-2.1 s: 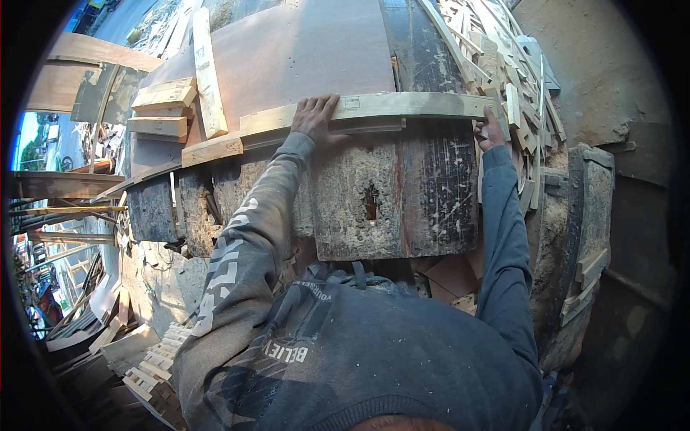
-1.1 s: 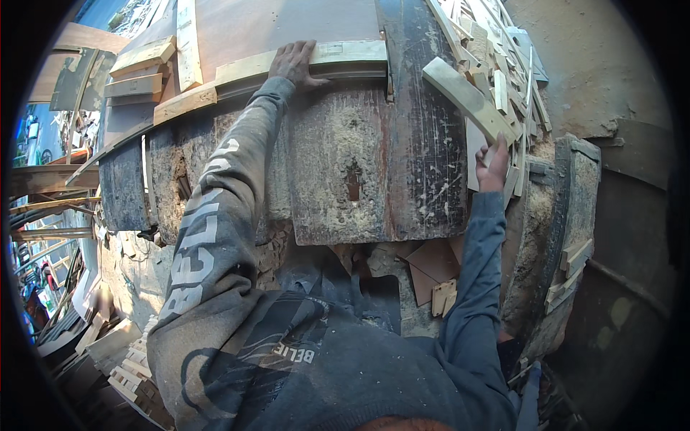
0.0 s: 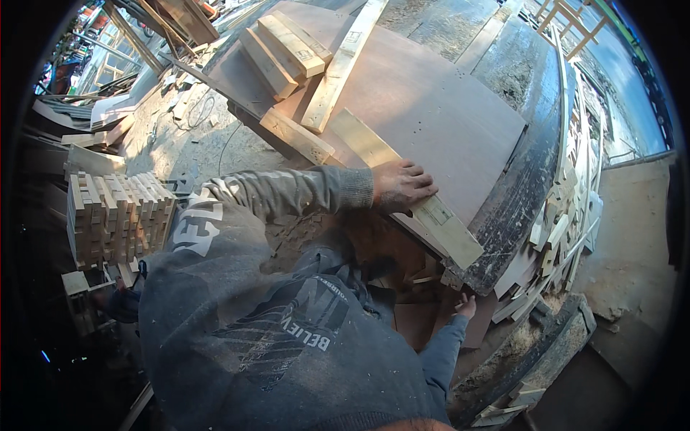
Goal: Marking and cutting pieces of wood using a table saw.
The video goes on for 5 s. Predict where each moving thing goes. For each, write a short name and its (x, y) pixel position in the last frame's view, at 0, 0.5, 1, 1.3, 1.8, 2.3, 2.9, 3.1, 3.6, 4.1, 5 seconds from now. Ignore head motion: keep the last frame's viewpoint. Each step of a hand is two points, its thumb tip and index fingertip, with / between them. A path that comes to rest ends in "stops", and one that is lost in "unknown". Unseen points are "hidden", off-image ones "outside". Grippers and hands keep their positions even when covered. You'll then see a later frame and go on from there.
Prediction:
pale wooden beam: (404, 185) (320, 19) stops
long stamped wooden beam: (345, 59) (345, 59) (367, 81) (388, 194) (419, 201) (413, 169) (386, 194) (381, 188) (382, 165) (381, 163) (387, 163)
small wooden marking block: hidden hidden hidden (417, 261) (432, 302) (457, 277) (481, 251) (488, 243) (484, 225) (475, 210) (512, 149)
plywood saw sled with fence: (404, 113) (404, 113) (404, 113) (404, 113) (404, 113) (404, 113) (404, 113) (404, 113) (404, 113) (404, 113) (427, 100)
left hand: (407, 203)/(431, 184) (302, 93)/(294, 84) (373, 156)/(381, 147) (382, 297)/(397, 303) (369, 196)/(373, 169) (382, 149)/(379, 135) (383, 231)/(392, 205) (395, 217)/(418, 195) (389, 189)/(414, 170) (391, 190)/(415, 169) (385, 181)/(413, 144)
right hand: (475, 301)/(472, 301) (407, 310)/(408, 312) (402, 255)/(404, 251) (424, 243)/(406, 234) (414, 296)/(437, 282) (453, 250)/(466, 228) (437, 248)/(448, 235) (487, 239)/(492, 237) (498, 216)/(500, 208) (476, 207)/(478, 202) (504, 243)/(514, 240)

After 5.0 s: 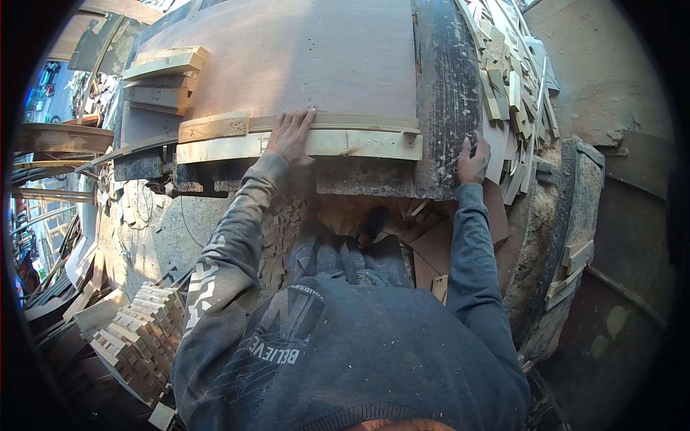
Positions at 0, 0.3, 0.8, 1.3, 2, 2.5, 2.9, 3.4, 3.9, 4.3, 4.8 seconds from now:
long stamped wooden beam: (300, 144) (303, 132) (307, 63) (310, 49) (304, 69) (293, 179) (290, 216) (280, 132) (383, 149) (375, 163) (382, 170)
small wooden marking block: (411, 134) (411, 134) (411, 134) (411, 134) (411, 134) (408, 171) (397, 234) (390, 232) (423, 238) (422, 240) (411, 227)
plywood saw sled with fence: (289, 65) (294, 51) outside outside (298, 8) (289, 76) stops
left hand: (312, 159)/(312, 109) (309, 146)/(312, 98) (309, 79)/(314, 40) (311, 64)/(316, 27) (310, 83)/(316, 44) (329, 196)/(294, 165) (281, 214)/(295, 197) (257, 176)/(297, 172) (376, 144)/(357, 131) (352, 173)/(363, 153) (350, 177)/(357, 159)
right hand: (462, 140)/(471, 131) (458, 149)/(481, 144) (457, 150)/(480, 144) (459, 152)/(480, 145) (463, 147)/(481, 142) (405, 179)/(413, 168) (399, 233)/(404, 228) (390, 233)/(395, 228) (425, 235)/(428, 238) (427, 236)/(428, 241) (406, 231)/(414, 229)

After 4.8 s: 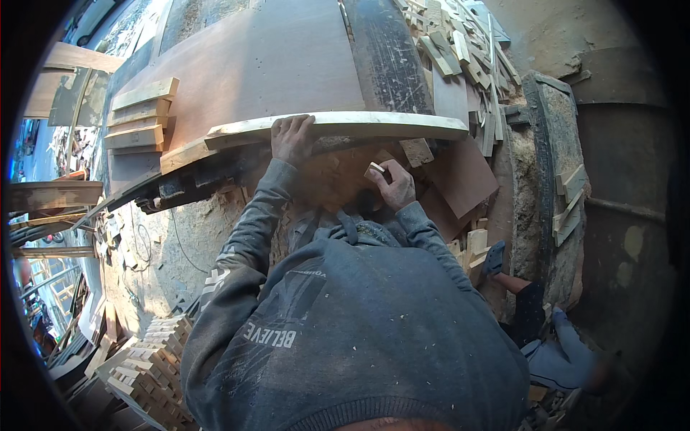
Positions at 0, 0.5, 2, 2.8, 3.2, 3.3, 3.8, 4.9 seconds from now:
long stamped wooden beam: (336, 124) (297, 159) (265, 154) (270, 150) (263, 97) (261, 85) (260, 54) (259, 53)
small wooden marking block: (378, 170) (410, 143) (357, 117) stops
plywood saw sled with fence: (253, 73) (253, 73) (246, 83) (254, 72) (255, 35) (252, 27) (255, 3) outside
left hand: (310, 139)/(311, 120) (256, 162)/(256, 159) (286, 162)/(283, 127) (287, 160)/(282, 116) (279, 108)/(276, 69) (275, 95)/(274, 58) (272, 64)/(271, 31) (272, 62)/(271, 31)
right hand: (373, 173)/(382, 171) (416, 140)/(417, 142) (405, 102)/(412, 89) (410, 108)/(421, 95) (412, 101)/(433, 91) stops

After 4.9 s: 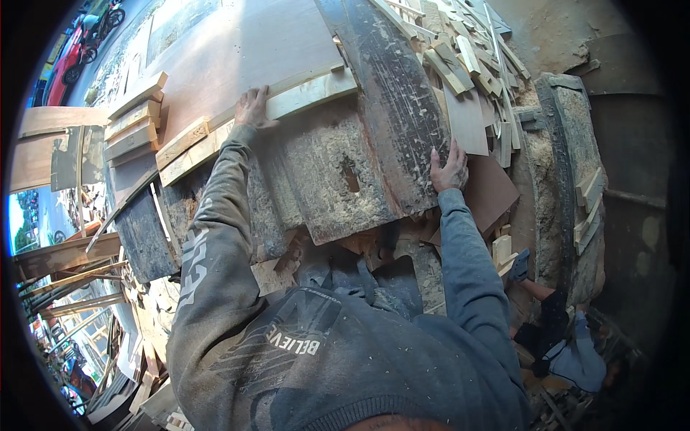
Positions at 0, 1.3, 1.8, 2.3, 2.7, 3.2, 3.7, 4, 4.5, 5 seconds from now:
long stamped wooden beam: (257, 115) (291, 194) (360, 165) (356, 161) (353, 166) (350, 172) (339, 139) (330, 110) (327, 91) (324, 85)
small wooden marking block: (337, 69) (386, 238) (433, 241) (437, 236) (437, 230) (434, 226) (477, 186) (472, 127) (436, 84) (433, 80)
plywood saw sled with fence: (235, 52) (249, 152) (249, 152) (249, 152) (249, 152) (247, 151) (247, 112) (235, 91) (236, 70) (234, 64)
left hand: (274, 123)/(264, 87) (287, 255)/(295, 236) (351, 158)/(337, 152) (355, 184)/(331, 153) (346, 189)/(323, 159) (334, 209)/(310, 170) (320, 178)/(296, 139) (311, 149)/(288, 110) (304, 130)/(282, 92) (302, 123)/(281, 87)
right hand: (433, 151)/(454, 137) (387, 254)/(387, 248) (434, 246)/(435, 241) (439, 240)/(440, 236) (437, 234)/(439, 230) (434, 226)/(437, 223) (481, 178)/(481, 181) (476, 121)/(474, 121) (437, 61)/(437, 69) (432, 58)/(432, 65)

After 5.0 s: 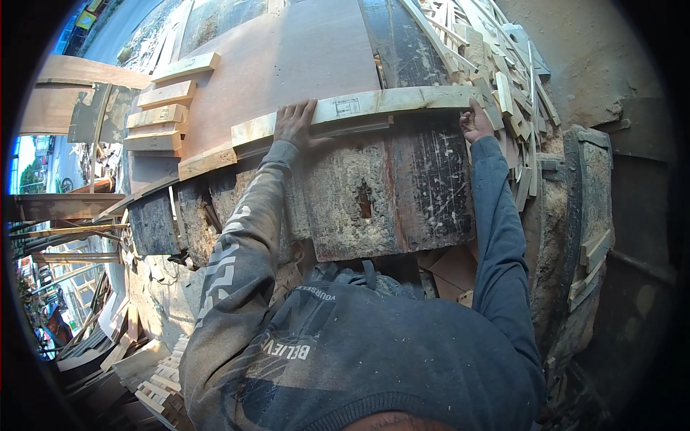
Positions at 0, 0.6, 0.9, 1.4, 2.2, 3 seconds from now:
long stamped wooden beam: (358, 105) (357, 101) (355, 99) (352, 91) (307, 75) (304, 232)
small wooden marking block: (466, 116) (467, 113) (464, 112) (460, 103) hidden hidden
plywood saw sled with fence: (272, 65) (272, 60) (272, 58) (271, 52) (278, 44) (220, 209)
left hand: (329, 139)/(315, 98) (328, 134)/(314, 93) (328, 132)/(314, 91) (324, 124)/(312, 85) (324, 85)/(302, 69) (318, 255)/(282, 219)
right hand: (470, 97)/(469, 103) (469, 93)/(468, 99) (468, 91)/(468, 98) (466, 83)/(464, 90) (471, 281)/(458, 271) (503, 231)/(498, 227)

